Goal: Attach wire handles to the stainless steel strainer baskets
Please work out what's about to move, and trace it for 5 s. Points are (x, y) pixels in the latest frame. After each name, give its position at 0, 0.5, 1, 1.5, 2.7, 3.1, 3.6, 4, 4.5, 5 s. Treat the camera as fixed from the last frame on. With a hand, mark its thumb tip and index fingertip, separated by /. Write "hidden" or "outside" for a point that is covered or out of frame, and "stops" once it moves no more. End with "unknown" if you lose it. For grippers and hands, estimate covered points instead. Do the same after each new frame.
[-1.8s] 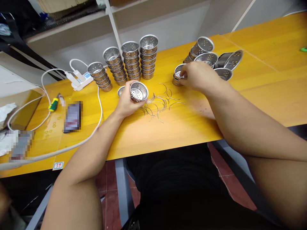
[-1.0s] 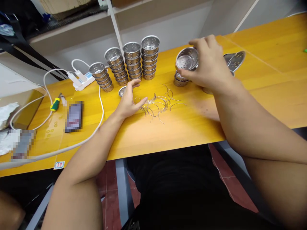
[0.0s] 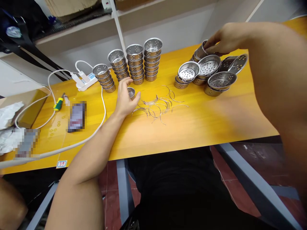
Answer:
perforated steel strainer basket: (130, 93) (130, 93) (128, 93) (137, 93) (134, 91) (136, 90) (140, 93) (143, 93) stops
curved wire handle: hidden hidden hidden hidden (151, 98) (151, 89) (148, 83) (147, 85) (147, 86) (147, 92)
left hand: (139, 94)/(132, 81) (138, 95)/(132, 82) (135, 99)/(123, 83) (146, 103)/(134, 80) (146, 102)/(133, 83) (146, 103)/(134, 83) (151, 106)/(138, 84) (153, 106)/(141, 85) (155, 103)/(142, 86) (152, 106)/(144, 87)
right hand: (203, 54)/(202, 52) (197, 58)/(201, 54) (204, 32)/(205, 31) (153, 104)/(151, 105) (156, 98)/(154, 99) (157, 93)/(156, 92) (146, 86)/(150, 87) (146, 88)/(148, 89) (145, 89)/(144, 89) (146, 99)/(151, 95)

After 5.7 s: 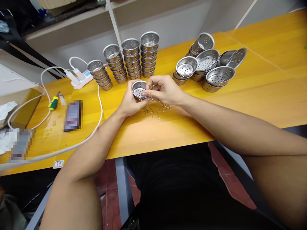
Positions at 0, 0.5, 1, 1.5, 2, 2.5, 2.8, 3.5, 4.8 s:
perforated steel strainer basket: (140, 90) (139, 90) (138, 90) (141, 94) (142, 94) (138, 89) (140, 91) (157, 81) (163, 77)
curved wire handle: (143, 89) (141, 90) (140, 92) (143, 94) (144, 96) (143, 88) (144, 89) hidden hidden
left hand: (150, 102)/(141, 82) (149, 102)/(140, 82) (148, 98)/(140, 84) (151, 103)/(144, 87) (152, 104)/(146, 87) (149, 99)/(138, 78) (148, 102)/(138, 79) (148, 102)/(139, 79) (145, 99)/(140, 82)
right hand: (138, 96)/(148, 92) (141, 96)/(145, 93) (143, 96)/(143, 93) (145, 100)/(147, 98) (147, 102)/(148, 98) (146, 94)/(143, 91) (146, 99)/(140, 95) (153, 91)/(151, 71) (155, 82)/(148, 70)

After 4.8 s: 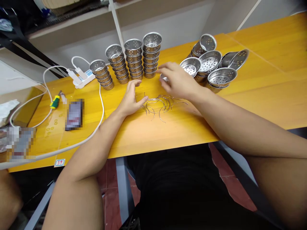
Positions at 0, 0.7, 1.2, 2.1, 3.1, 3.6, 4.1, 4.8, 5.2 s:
perforated steel strainer basket: (152, 41) (151, 42) (152, 40) (153, 26) (140, 72) (144, 83) stops
perforated steel strainer basket: hidden hidden hidden (152, 38) (125, 81) (125, 84) (125, 84) (128, 84) (129, 83)
perforated steel strainer basket: hidden hidden hidden (148, 45) (124, 88) stops
curved wire handle: hidden hidden hidden hidden hidden hidden hidden (148, 93) (145, 80)
left hand: (147, 99)/(142, 82) (146, 98)/(140, 82) (146, 98)/(140, 82) (145, 98)/(140, 81) (133, 89)/(123, 77) (133, 87)/(122, 81) (133, 91)/(122, 79) (139, 93)/(125, 77) (139, 94)/(126, 75)
right hand: (158, 82)/(150, 70) (153, 63)/(149, 35) (151, 64)/(152, 33) (154, 54)/(156, 19) (132, 89)/(133, 66) (140, 93)/(142, 78) unknown

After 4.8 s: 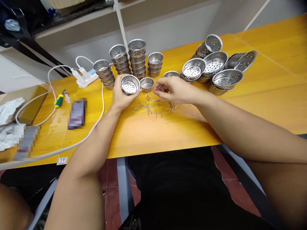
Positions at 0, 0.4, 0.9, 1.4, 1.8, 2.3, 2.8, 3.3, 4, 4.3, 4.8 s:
perforated steel strainer basket: (130, 84) (132, 84) (141, 85) (143, 88) (143, 89) (140, 88) (143, 88) (144, 88) (142, 86) (143, 86) (146, 88)
curved wire handle: (150, 93) (148, 81) (147, 78) (146, 79) (146, 80) (145, 83) (145, 86) (146, 87) (146, 84) (146, 85) hidden
left hand: (141, 94)/(128, 77) (142, 95)/(129, 75) (147, 97)/(137, 77) (152, 103)/(142, 78) (152, 101)/(142, 80) (145, 96)/(141, 81) (149, 98)/(143, 80) (150, 98)/(144, 78) (148, 98)/(138, 75) (149, 98)/(140, 75) (152, 99)/(143, 76)
right hand: (153, 95)/(155, 94) (150, 84)/(151, 83) (144, 79)/(149, 80) (141, 83)/(145, 81) (142, 80)/(144, 82) (144, 90)/(146, 86) (144, 92)/(150, 87) (145, 95)/(151, 90) (150, 90)/(145, 88) (150, 92)/(143, 90) (146, 96)/(141, 88)

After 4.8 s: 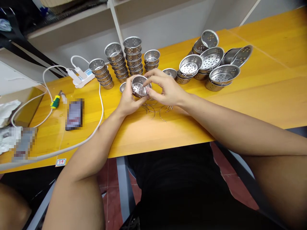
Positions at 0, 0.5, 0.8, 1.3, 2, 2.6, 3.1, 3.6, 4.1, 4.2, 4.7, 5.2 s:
perforated steel strainer basket: (141, 86) (170, 52) (167, 70) (166, 73) (169, 67) stops
perforated steel strainer basket: (122, 88) (122, 88) (122, 88) (126, 88) (127, 83) (128, 82) (130, 85) (136, 86) (140, 88) stops
curved wire handle: hidden hidden hidden hidden hidden (144, 84) (146, 77) (144, 77) (143, 78) (143, 78) (142, 81) (143, 85)
left hand: (148, 98)/(139, 75) (142, 92)/(130, 72) (139, 90)/(125, 74) (133, 92)/(120, 79) (137, 90)/(121, 74) (138, 91)/(123, 74) (142, 94)/(128, 76) (148, 98)/(135, 75) (151, 101)/(141, 78) (151, 100)/(141, 79) stops
right hand: (142, 95)/(138, 87) (162, 70)/(164, 41) (160, 79)/(161, 69) (155, 83)/(153, 75) (155, 100)/(156, 102) (149, 86)/(147, 88) (146, 81)/(149, 80) (142, 81)/(146, 81) (139, 82)/(144, 84) (138, 81)/(142, 81) (143, 89)/(147, 86) (142, 94)/(148, 88)

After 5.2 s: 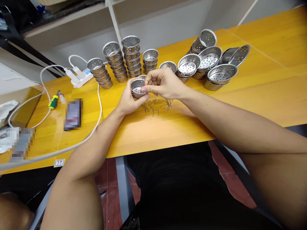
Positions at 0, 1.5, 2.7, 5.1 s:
perforated steel strainer basket: (138, 88) (140, 88) (167, 63) (163, 66)
left hand: (149, 98)/(141, 79) (149, 100)/(138, 75) (140, 96)/(138, 91) (138, 95)/(131, 82)
right hand: (141, 93)/(147, 88) (141, 101)/(133, 79) (162, 72)/(156, 68) unknown

